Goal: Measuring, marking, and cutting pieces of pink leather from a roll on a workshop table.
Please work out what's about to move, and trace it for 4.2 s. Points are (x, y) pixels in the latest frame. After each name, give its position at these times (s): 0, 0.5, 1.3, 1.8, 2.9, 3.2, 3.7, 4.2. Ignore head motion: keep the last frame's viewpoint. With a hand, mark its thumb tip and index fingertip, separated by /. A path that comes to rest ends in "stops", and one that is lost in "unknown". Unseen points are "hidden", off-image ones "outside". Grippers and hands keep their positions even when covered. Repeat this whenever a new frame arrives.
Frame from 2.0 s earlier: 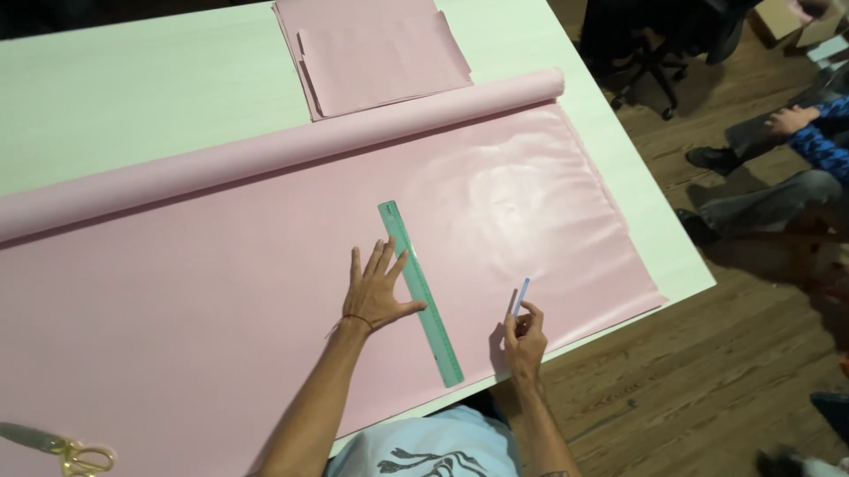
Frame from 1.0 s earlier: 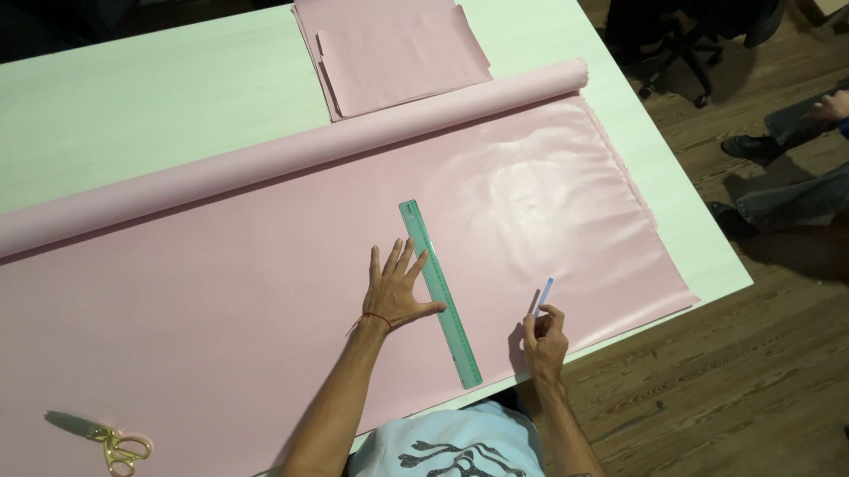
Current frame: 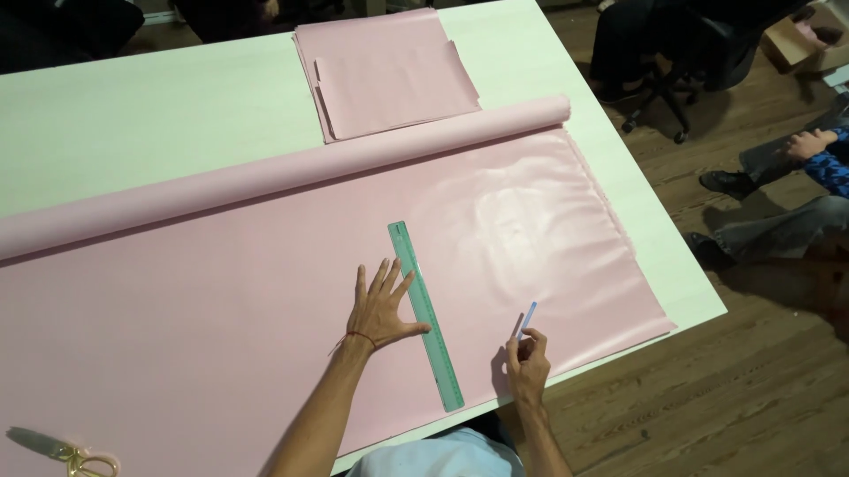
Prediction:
green plastic ruler: (426, 315) (422, 305) (404, 306) (405, 307) (407, 301) (412, 298) (406, 288) (406, 285)
blue ballpoint pen: (525, 322) (533, 306) (539, 367) (544, 366) (505, 291) (417, 227) (406, 227) (406, 224)
left hand: (433, 334)/(412, 271) (430, 330)/(407, 265) (420, 340)/(394, 273) (420, 343)/(393, 274) (420, 332)/(396, 266) (422, 323)/(397, 265) (418, 314)/(395, 262) (417, 312)/(394, 259)
right hand: (512, 339)/(524, 331) (526, 327)/(533, 314) (504, 386)/(518, 370) (510, 382)/(522, 369) (488, 279)/(489, 278) (405, 221)/(411, 223) (394, 216)/(404, 224) (394, 212)/(403, 220)

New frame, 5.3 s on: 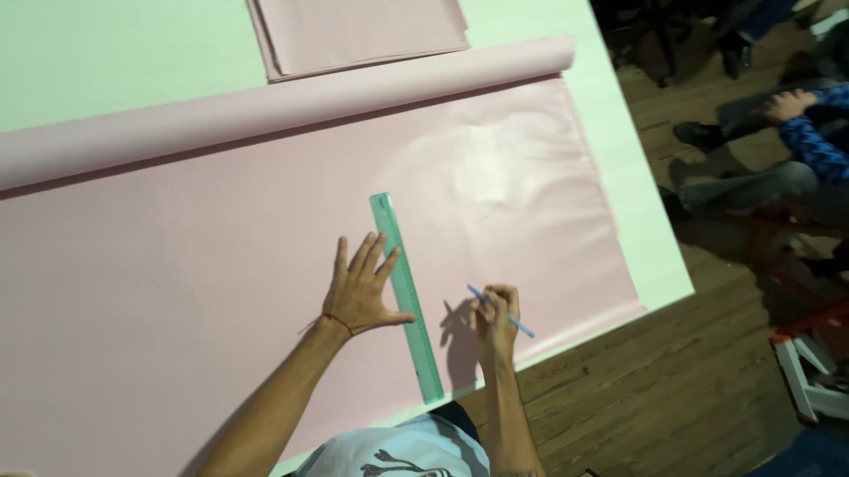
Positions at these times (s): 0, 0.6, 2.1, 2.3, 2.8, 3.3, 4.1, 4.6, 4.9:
green plastic ruler: (406, 297) (391, 286) (308, 308) (307, 309) (304, 311) (301, 307) (305, 320) stops
blue ballpoint pen: (500, 311) (551, 390) (382, 424) (383, 416) (385, 420) (451, 341) (343, 244) stops
left hand: (415, 324)/(395, 247) (415, 334)/(389, 259) (322, 357)/(310, 271) (321, 364)/(305, 272) (322, 371)/(302, 277) (322, 369)/(301, 279) (326, 391)/(308, 300) stops
right hand: (490, 291)/(489, 289) (542, 373)/(542, 368) (352, 423)/(361, 397) (345, 421)/(365, 396) (351, 423)/(373, 395) (449, 318)/(451, 312) (327, 225)/(340, 236) (324, 226)/(337, 236) (331, 227)/(344, 238)

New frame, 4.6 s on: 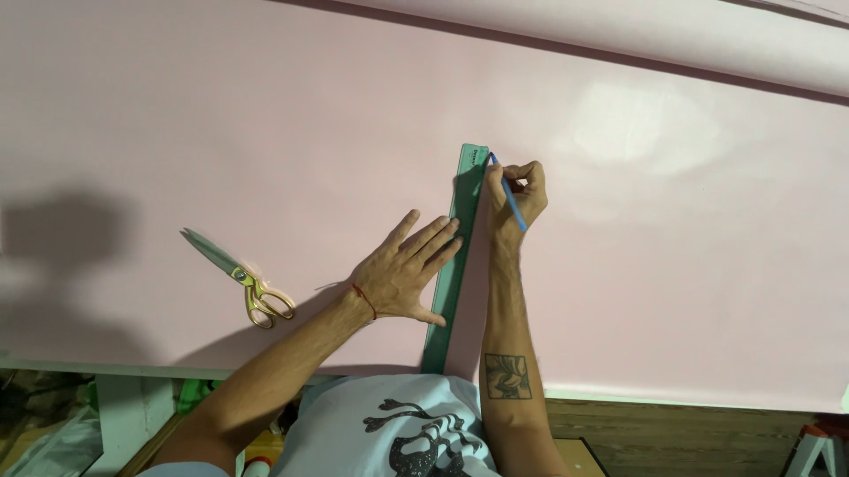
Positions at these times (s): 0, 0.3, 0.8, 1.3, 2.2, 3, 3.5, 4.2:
green plastic ruler: (454, 258) (453, 266) (445, 275) (417, 281) (423, 225) (439, 247) (432, 242) (424, 244)
blue ballpoint pen: (508, 192) (507, 193) (564, 337) (583, 422) outside (637, 450) (557, 409) (576, 411)
gold-handled scissors: (244, 277) (244, 277) (244, 277) (244, 277) (463, 303) (685, 350) stops
left hand: (443, 333)/(455, 239) (443, 333)/(456, 239) (437, 327)/(447, 232) (420, 323)/(414, 233) (469, 267)/(460, 238) (433, 316)/(446, 228) (409, 325)/(427, 233) (404, 331)/(421, 236)
right hand: (499, 163)/(508, 180) (501, 163)/(511, 182) (556, 307)/(563, 310) (582, 391)/(583, 387) (640, 445)/(641, 443) (632, 419)/(630, 415) (558, 381)/(551, 375) (576, 379)/(570, 374)

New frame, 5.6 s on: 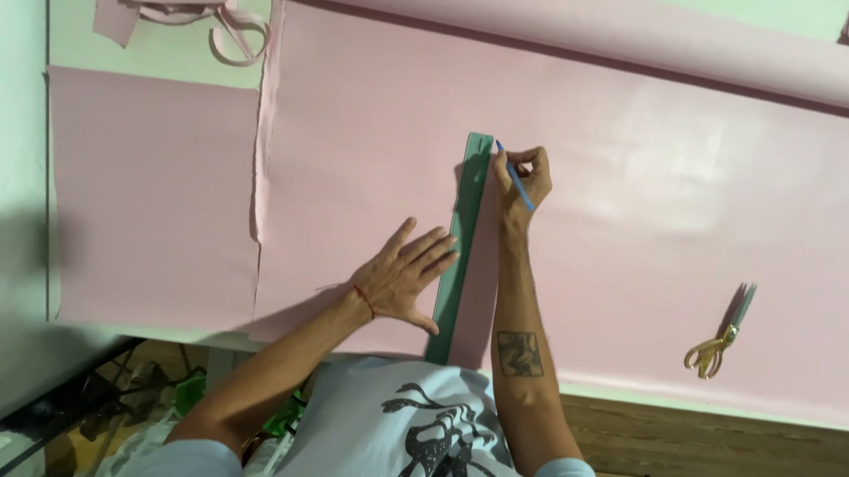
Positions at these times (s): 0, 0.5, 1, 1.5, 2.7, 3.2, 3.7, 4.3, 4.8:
green plastic ruler: (459, 248) (459, 241) (458, 243) (457, 247) (398, 253) (348, 229) (407, 253) (417, 270) (413, 267)
blue ballpoint pen: (515, 176) (509, 178) (508, 178) (537, 186) (681, 286) (689, 305) (719, 365) (701, 373) (677, 345)
gold-handled scissors: (727, 335) (727, 335) (727, 335) (727, 335) (689, 273) (694, 286) (762, 345) stops
left hand: (435, 339)/(452, 249) (434, 340)/(453, 251) (431, 339)/(452, 251) (431, 340)/(449, 251) (417, 309)/(393, 248) (368, 292)/(341, 223) (397, 315)/(410, 224) (412, 332)/(421, 237) (406, 331)/(416, 235)
right hand: (503, 150)/(513, 162) (502, 149)/(509, 167) (502, 149)/(509, 167) (527, 159)/(532, 173) (669, 283)/(687, 286) (679, 285)/(700, 292) (706, 340)/(728, 340) (692, 349)/(714, 348) (706, 333)/(670, 296)

